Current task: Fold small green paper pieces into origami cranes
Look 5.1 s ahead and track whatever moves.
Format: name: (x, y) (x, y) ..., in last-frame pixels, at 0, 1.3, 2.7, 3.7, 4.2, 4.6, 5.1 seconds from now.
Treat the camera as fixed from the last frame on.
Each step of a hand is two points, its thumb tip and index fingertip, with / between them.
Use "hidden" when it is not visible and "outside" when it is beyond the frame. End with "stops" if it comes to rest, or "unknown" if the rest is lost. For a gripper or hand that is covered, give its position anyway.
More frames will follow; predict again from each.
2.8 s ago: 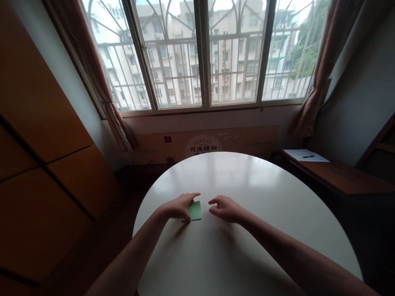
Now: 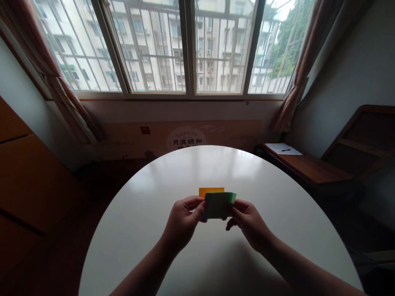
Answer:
green paper sheet: (220, 205) (226, 200) (218, 206) (215, 208) (216, 209) (220, 204) (232, 189)
stack of colored paper squares: (212, 201) (212, 204) (213, 208) (215, 211) (217, 213) (213, 214) (179, 193)
left hand: (211, 203)/(212, 206) (205, 200)/(201, 191) (213, 206)/(215, 204) (209, 216)/(215, 214) (210, 212)/(213, 216) (211, 204)/(209, 213) (173, 190)/(173, 192)
right hand: (226, 205)/(219, 206) (228, 199)/(222, 202) (221, 208)/(218, 207) (221, 214)/(218, 215) (223, 205)/(222, 209) (228, 201)/(224, 209) (239, 190)/(239, 196)

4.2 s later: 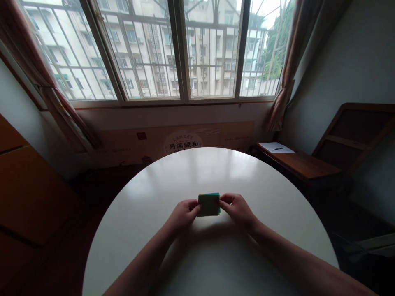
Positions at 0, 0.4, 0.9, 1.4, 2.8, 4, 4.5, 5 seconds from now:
green paper sheet: (209, 205) (212, 199) (224, 186) (221, 190) (217, 203) (217, 203) (218, 206) (224, 211)
stack of colored paper squares: (208, 206) (202, 205) (175, 190) (135, 197) (139, 197) stops
left hand: (204, 207)/(206, 211) (203, 199)/(203, 208) (170, 190)/(169, 192) (132, 192)/(130, 194) (219, 222)/(217, 207) (219, 208)/(210, 208) (219, 206)/(215, 205) (225, 216)/(222, 219)
right hand: (215, 200)/(215, 205) (219, 195)/(217, 204) (230, 186)/(231, 191) (227, 189)/(228, 196) (221, 199)/(223, 206) (218, 204)/(215, 200) (220, 202)/(218, 202) (221, 201)/(222, 208)

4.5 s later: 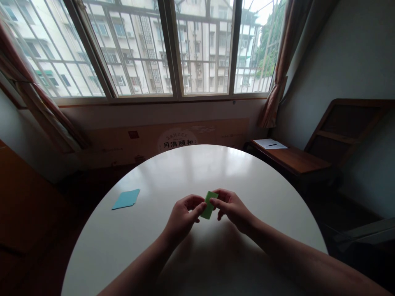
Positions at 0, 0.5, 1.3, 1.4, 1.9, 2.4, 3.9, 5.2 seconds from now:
green paper sheet: (209, 205) (215, 210) (226, 225) (226, 225) (226, 225) (227, 224) (227, 222) (221, 217)
left hand: (209, 205)/(206, 204) (216, 215)/(213, 218) (212, 221)/(215, 215) (212, 221)/(215, 215) (213, 220)/(215, 216) (213, 220)/(217, 215) (213, 219)/(213, 214) (214, 213)/(213, 216)
right hand: (210, 201)/(209, 201) (211, 199)/(212, 206) (214, 217)/(216, 222) (214, 218)/(216, 221) (214, 221)/(217, 222) (214, 220)/(218, 221) (214, 216)/(219, 219) (217, 203)/(217, 204)

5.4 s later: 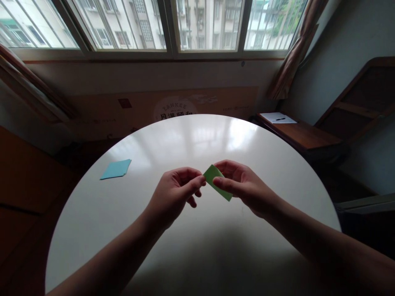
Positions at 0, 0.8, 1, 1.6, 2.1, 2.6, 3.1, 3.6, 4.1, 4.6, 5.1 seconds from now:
green paper sheet: (218, 183) (214, 175) (211, 172) (214, 193) (213, 190) (219, 196) (220, 207) (223, 206) stops
left hand: (207, 178)/(205, 182) (214, 183)/(212, 185) (209, 180)/(208, 187) (215, 199)/(224, 212) (212, 186)/(213, 187) (208, 186)/(209, 185) (207, 197)/(213, 192) stops
right hand: (212, 183)/(209, 175) (215, 179)/(218, 183) (221, 171)/(212, 167) (223, 186)/(225, 182) (215, 186)/(221, 177) (214, 184)/(216, 189) (209, 198)/(212, 199) stops

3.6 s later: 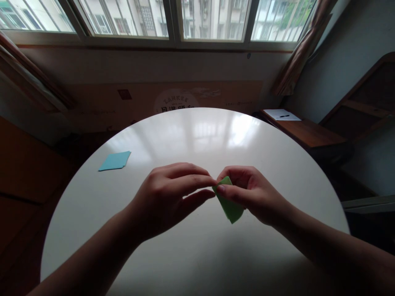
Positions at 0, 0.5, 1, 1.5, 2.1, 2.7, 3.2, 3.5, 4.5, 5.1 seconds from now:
green paper sheet: (229, 202) (230, 203) (230, 201) (230, 201) (231, 201) (231, 201) (232, 200) (233, 197) (230, 197) (223, 186)
left hand: (213, 193)/(219, 187) (214, 193)/(219, 187) (214, 193)/(222, 188) (214, 193)/(222, 188) (214, 192)/(222, 188) (213, 193)/(220, 187) (213, 192)/(220, 186) (210, 185)/(212, 179) (218, 186)/(217, 190) (214, 180)/(211, 183)
right hand: (215, 195)/(217, 193) (215, 198)/(217, 193) (214, 197)/(217, 193) (214, 196)/(217, 193) (215, 196)/(218, 194) (214, 196)/(218, 193) (214, 196)/(218, 192) (216, 191)/(219, 190) (223, 176)/(229, 183) (220, 172)/(218, 175)

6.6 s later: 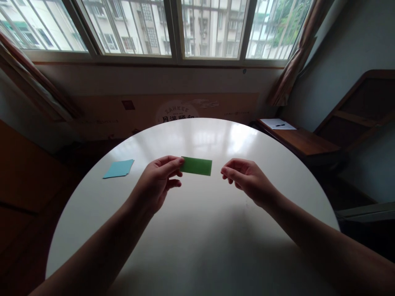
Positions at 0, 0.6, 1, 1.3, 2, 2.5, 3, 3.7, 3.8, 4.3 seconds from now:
green paper sheet: (196, 166) (214, 187) (215, 190) (222, 196) (225, 195) (223, 200) stops
left hand: (188, 161)/(183, 165) (209, 181)/(208, 191) (213, 182)/(211, 183) (216, 191)/(215, 191) (208, 188)/(211, 180) (208, 192)/(213, 187) stops
right hand: (221, 171)/(221, 177) (216, 191)/(217, 188) (215, 187)/(219, 190) (217, 183)/(217, 187) (216, 187)/(218, 193) (215, 194)/(216, 199) stops

